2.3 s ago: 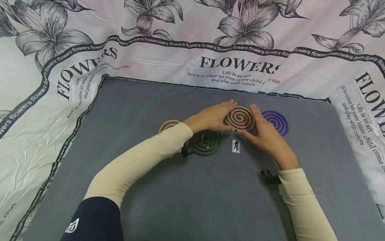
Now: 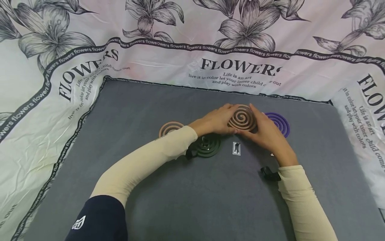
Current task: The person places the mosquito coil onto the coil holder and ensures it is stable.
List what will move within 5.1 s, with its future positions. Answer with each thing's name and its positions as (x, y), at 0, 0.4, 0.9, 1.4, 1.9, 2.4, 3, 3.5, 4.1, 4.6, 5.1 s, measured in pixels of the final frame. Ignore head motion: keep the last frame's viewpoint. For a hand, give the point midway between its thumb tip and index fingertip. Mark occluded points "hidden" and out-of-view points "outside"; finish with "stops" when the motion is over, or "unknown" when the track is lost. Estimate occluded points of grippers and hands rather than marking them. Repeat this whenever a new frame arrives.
tan mosquito coil: (242, 118) (244, 120) (244, 125) (244, 130) (242, 133) (242, 137) (240, 142) (240, 143) stops
left hand: (241, 118) (242, 119) (243, 123) (243, 129) (242, 132) (242, 136) unknown
right hand: (246, 117) (248, 119) (249, 124) (250, 131) (249, 135) (249, 139) (248, 143) (246, 144) stops

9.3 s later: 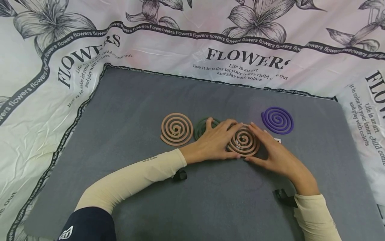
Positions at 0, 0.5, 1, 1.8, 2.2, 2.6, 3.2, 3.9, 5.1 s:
left hand: (244, 140) (245, 137) (246, 133) (251, 135) (264, 126) (272, 116) (275, 113) (275, 118) (279, 118)
right hand: (250, 142) (251, 143) (256, 141) (272, 133) (282, 131) (292, 125) (297, 120) (293, 124) (289, 121)

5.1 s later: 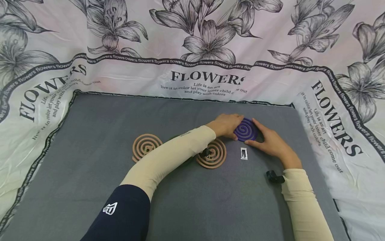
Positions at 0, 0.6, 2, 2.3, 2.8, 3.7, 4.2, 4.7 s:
purple mosquito coil: (244, 130) (249, 130) (249, 147) (248, 150) (247, 152) stops
left hand: (243, 127) (248, 128) (248, 145) (248, 148) (248, 149) (248, 150) stops
right hand: (251, 129) (257, 131) (258, 149) (258, 152) (257, 154) (256, 154) stops

